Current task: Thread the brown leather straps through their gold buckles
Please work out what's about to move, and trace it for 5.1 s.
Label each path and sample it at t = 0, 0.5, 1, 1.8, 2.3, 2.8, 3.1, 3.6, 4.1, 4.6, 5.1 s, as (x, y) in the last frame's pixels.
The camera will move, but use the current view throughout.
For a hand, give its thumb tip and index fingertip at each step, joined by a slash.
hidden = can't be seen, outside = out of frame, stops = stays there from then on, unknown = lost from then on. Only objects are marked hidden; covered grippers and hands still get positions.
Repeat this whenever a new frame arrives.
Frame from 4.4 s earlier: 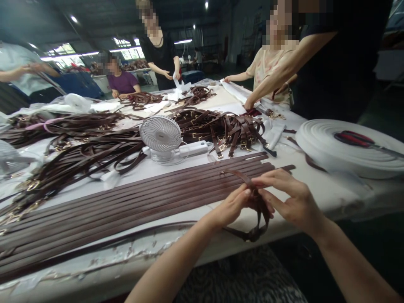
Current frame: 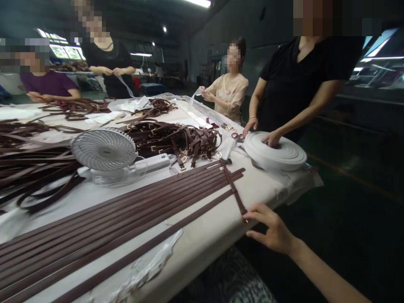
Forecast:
short brown strap with gold buckle: (235, 191) (237, 191) (249, 184) (233, 171) (233, 171) (232, 170) (224, 174) (177, 177) stops
long brown leather strap: (148, 247) (148, 247) (148, 247) (120, 257) (104, 269) (99, 270) (85, 281) (56, 284) (58, 277) (63, 276) (73, 268)
right hand: (252, 225)/(248, 216) (261, 212)/(241, 209) (261, 209)/(259, 203) (236, 196)/(231, 185) (229, 201)/(223, 195) (229, 189)/(235, 199) (227, 177)/(236, 190) (184, 184)/(176, 179) (182, 182)/(187, 184) stops

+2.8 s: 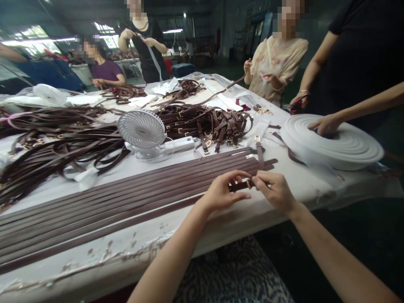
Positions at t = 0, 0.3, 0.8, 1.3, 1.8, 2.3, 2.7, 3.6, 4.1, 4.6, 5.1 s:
short brown strap with gold buckle: (260, 158) (250, 161) (199, 159) (200, 157) (201, 158) (200, 156) (202, 153) (205, 163) (207, 164) (202, 162) (203, 164)
long brown leather strap: (139, 220) (124, 224) (115, 204) (128, 192) (128, 194) (133, 190) (162, 175) (111, 189) (88, 230) (79, 248) (72, 249)
left hand: (253, 196)/(249, 179) (230, 186)/(230, 182) (199, 167)/(198, 164) (194, 163)/(192, 161) (194, 162)/(193, 163) (195, 163)/(194, 162) (197, 166)/(195, 163) (205, 174)/(209, 174) (207, 179)/(215, 168) (205, 177)/(212, 165) (202, 173)/(213, 166)
right hand: (254, 179)/(259, 190) (254, 165)/(262, 181) (205, 165)/(199, 160) (204, 164)/(209, 167) (204, 164)/(212, 167) (205, 163)/(212, 166) (204, 163)/(209, 163) (214, 161)/(217, 159) (239, 175)/(225, 184) (231, 215)/(226, 202) (227, 192)/(225, 206)

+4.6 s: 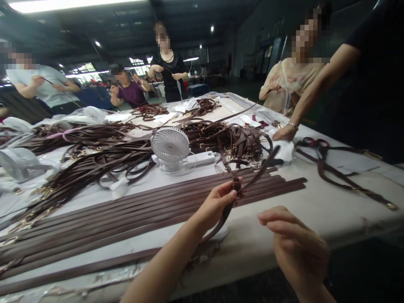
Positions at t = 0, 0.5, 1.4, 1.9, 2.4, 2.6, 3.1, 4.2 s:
short brown strap with gold buckle: (234, 177) (236, 179) (239, 179) (235, 181) (237, 179) (237, 178) (250, 180) (247, 183)
long brown leather strap: (148, 254) (150, 255) (152, 252) (149, 255) (151, 254) (151, 253) (161, 246) (170, 251)
left hand: (240, 192)/(243, 180) (238, 188)/(245, 182) (239, 190)/(245, 181) (233, 188)/(243, 185) (238, 191)/(246, 186) (238, 190)/(246, 186) (249, 198)/(258, 208) (247, 199)/(256, 212)
right hand: (278, 236)/(272, 221) (266, 211)/(263, 225) (247, 207)/(243, 212) (240, 208)/(237, 206) (243, 201)/(242, 195) (242, 201)/(242, 196) (255, 203)/(254, 200) (265, 190)/(262, 191)

